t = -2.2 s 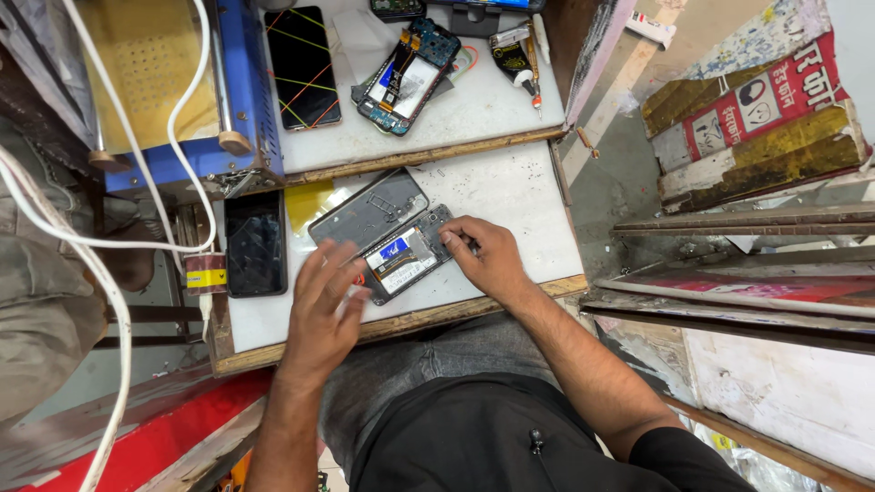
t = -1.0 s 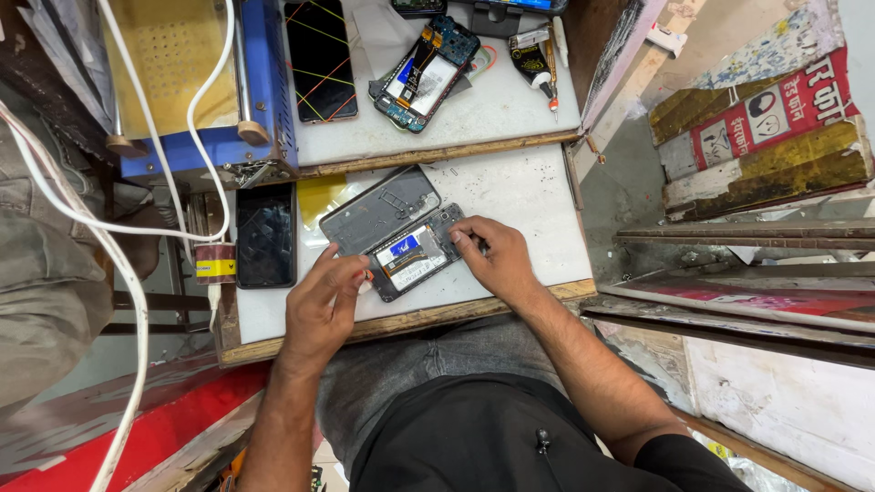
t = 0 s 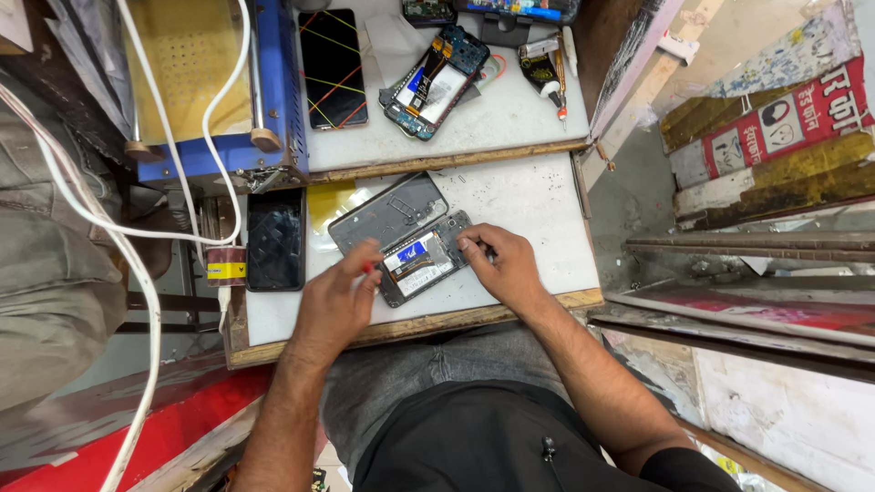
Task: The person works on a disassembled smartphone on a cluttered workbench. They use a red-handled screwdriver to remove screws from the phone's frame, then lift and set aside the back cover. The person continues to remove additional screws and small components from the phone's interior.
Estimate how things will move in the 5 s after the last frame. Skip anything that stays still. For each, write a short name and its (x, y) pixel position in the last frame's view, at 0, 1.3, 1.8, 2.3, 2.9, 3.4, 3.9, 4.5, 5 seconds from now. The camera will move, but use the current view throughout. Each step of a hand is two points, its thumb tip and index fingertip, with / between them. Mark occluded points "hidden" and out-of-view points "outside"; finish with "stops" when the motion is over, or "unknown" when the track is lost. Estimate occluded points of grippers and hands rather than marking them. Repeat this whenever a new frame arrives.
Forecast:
red-handled screwdriver: (366, 268) (321, 253) (323, 254) (343, 263) (350, 263) (368, 261) (370, 262) (370, 257) (371, 253)
left hand: (379, 275)/(369, 244) (334, 251)/(290, 227) (336, 253)/(296, 229) (353, 262)/(323, 245) (358, 266)/(337, 246) (377, 262)/(369, 240) (382, 258)/(379, 230) (365, 258)/(376, 239) (370, 254)/(378, 229)

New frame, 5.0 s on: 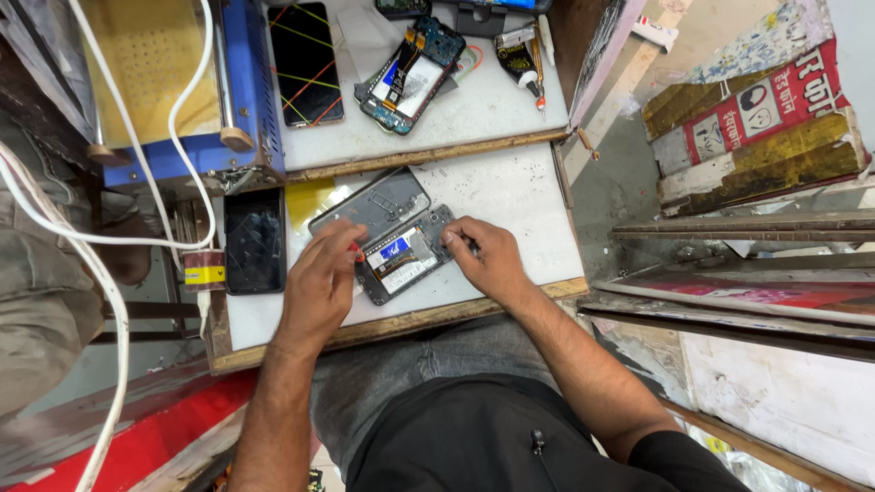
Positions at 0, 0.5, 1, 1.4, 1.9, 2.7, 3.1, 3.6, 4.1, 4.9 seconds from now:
red-handled screwdriver: (355, 251) (352, 249) (354, 248) (358, 251) (357, 250) (355, 249) (356, 248) hidden hidden (456, 270)
left hand: (355, 252)/(361, 227) (352, 253)/(351, 229) (366, 274)/(362, 234) (360, 267)/(361, 230) (356, 273)/(357, 232) (355, 268)/(355, 231) (361, 269)/(361, 232) (361, 265)/(358, 229) (361, 264)/(357, 233) (457, 285)/(472, 267)
right hand: (448, 238)/(446, 236) (438, 240)/(434, 236) (340, 262)/(322, 230) (355, 259)/(353, 237) (351, 259)/(348, 244) (348, 251)/(343, 220) (352, 252)/(351, 217) (354, 250)/(326, 212) (360, 249)/(333, 216) (340, 396)/(328, 393)

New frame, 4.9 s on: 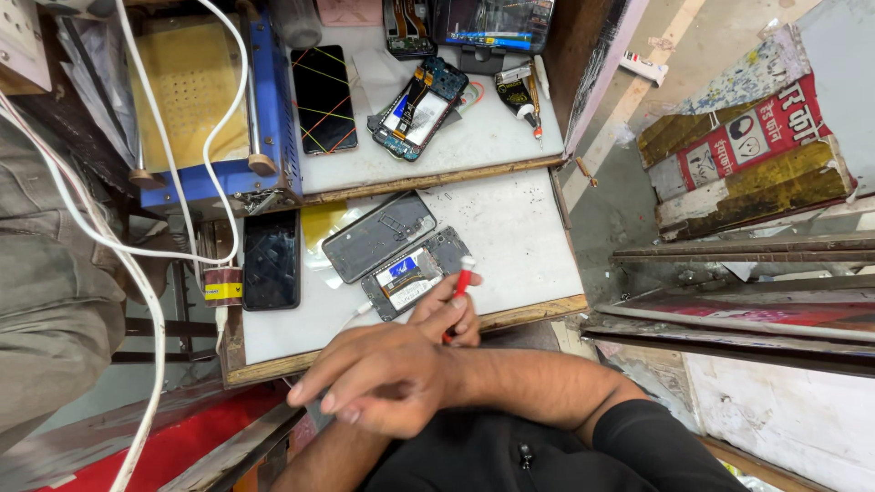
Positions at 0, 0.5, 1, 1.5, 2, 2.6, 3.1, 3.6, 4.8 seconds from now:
red-handled screwdriver: (461, 290) (378, 288) (304, 279) (330, 231) (329, 271) (344, 298) (344, 297) (346, 297) (383, 255)
left hand: (462, 304)/(476, 286) (371, 301)/(393, 275) (312, 282)/(304, 274) (346, 232)/(303, 201) (341, 272)/(298, 242) (356, 301)/(324, 269) (355, 301)/(323, 270) (357, 300)/(325, 269) (397, 258)/(361, 226)
right hand: (350, 406)/(339, 402) (369, 451)/(356, 449) (520, 266)/(507, 261) (542, 244)/(533, 239) (494, 279)/(484, 273) (430, 315)/(423, 304) (431, 314)/(423, 304) (432, 314)/(424, 304) (463, 272)/(456, 256)

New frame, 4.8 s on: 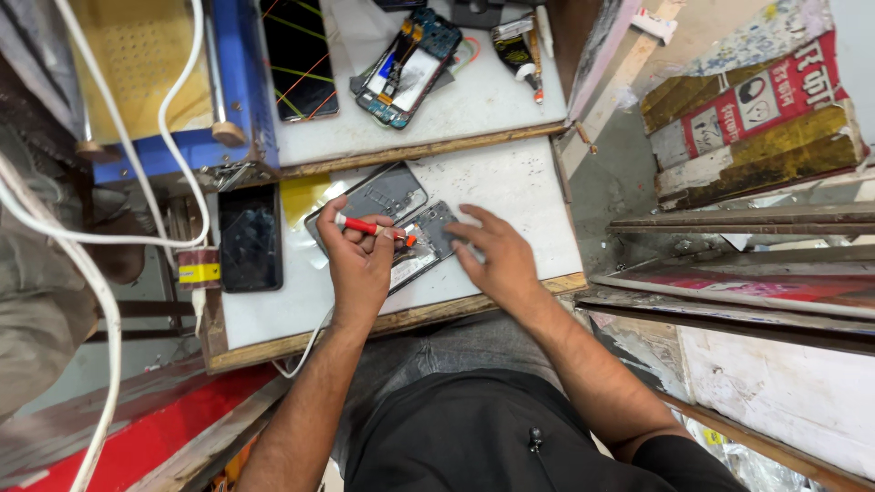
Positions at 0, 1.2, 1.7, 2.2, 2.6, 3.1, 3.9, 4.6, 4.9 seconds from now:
red-handled screwdriver: (373, 230) (400, 236) (421, 250) (425, 251) (437, 253) hidden hidden hidden hidden
left hand: (387, 232)/(349, 199) (411, 241)/(385, 206) (431, 253)/(415, 225) (436, 256)/(428, 229) (440, 255)/(443, 224) (443, 258)/(450, 224) (437, 259)/(464, 231) (439, 265)/(463, 233) (445, 267)/(464, 237)
right hand: (457, 247)/(449, 230) (446, 250)/(440, 235) (443, 262)/(440, 245) (441, 263)/(441, 250) (456, 252)/(443, 239) (457, 250)/(447, 236) (450, 253)/(451, 208) (449, 255)/(439, 202) (451, 254)/(442, 202)

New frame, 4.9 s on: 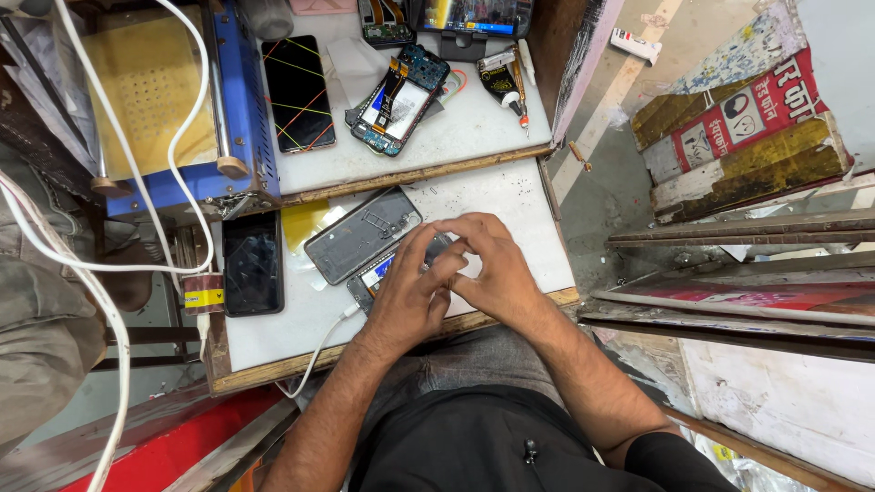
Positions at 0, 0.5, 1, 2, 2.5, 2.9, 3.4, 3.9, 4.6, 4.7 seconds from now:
red-handled screwdriver: hidden hidden hidden hidden (313, 233) (313, 238) (358, 244) (373, 253) (395, 255) (399, 257)
left hand: (443, 287)/(459, 256) (444, 289)/(459, 259) (438, 284)/(459, 254) (434, 275)/(451, 249) (326, 235)/(281, 200) (328, 243)/(280, 211) (373, 245)/(324, 216) (388, 254)/(342, 223) (409, 258)/(370, 230) (412, 260)/(379, 233)
right hand: (448, 273)/(437, 223) (449, 281)/(438, 227) (455, 274)/(438, 224) (439, 266)/(436, 221) outside/(443, 489) outside (428, 267)/(429, 237) (424, 272)/(422, 255) stops

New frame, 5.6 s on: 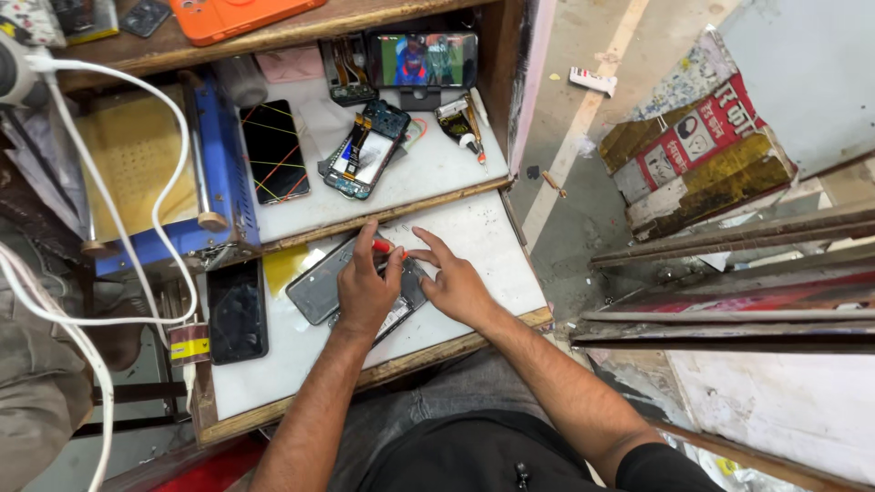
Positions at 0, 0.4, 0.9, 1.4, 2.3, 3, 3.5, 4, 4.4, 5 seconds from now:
red-handled screwdriver: (388, 249) (391, 252) (404, 239) (405, 236) (404, 236) (400, 239) (369, 254) (289, 285) (309, 281) (342, 276)
left hand: (400, 249)/(370, 217) (406, 253)/(382, 224) (409, 246)/(413, 219) (412, 242)/(416, 211) (412, 245)/(414, 214) (394, 246)/(390, 216) (340, 263)/(350, 243) (298, 285)/(288, 275) (325, 279)/(285, 249) (351, 271)/(310, 242)
right hand: (424, 285)/(419, 228) (423, 286)/(419, 228) (425, 286)/(425, 226) (429, 281)/(433, 220) (428, 284)/(432, 221) (428, 283)/(432, 222) (432, 279)/(426, 233) (438, 277)/(431, 242) (445, 271)/(439, 243) (444, 271)/(435, 257)

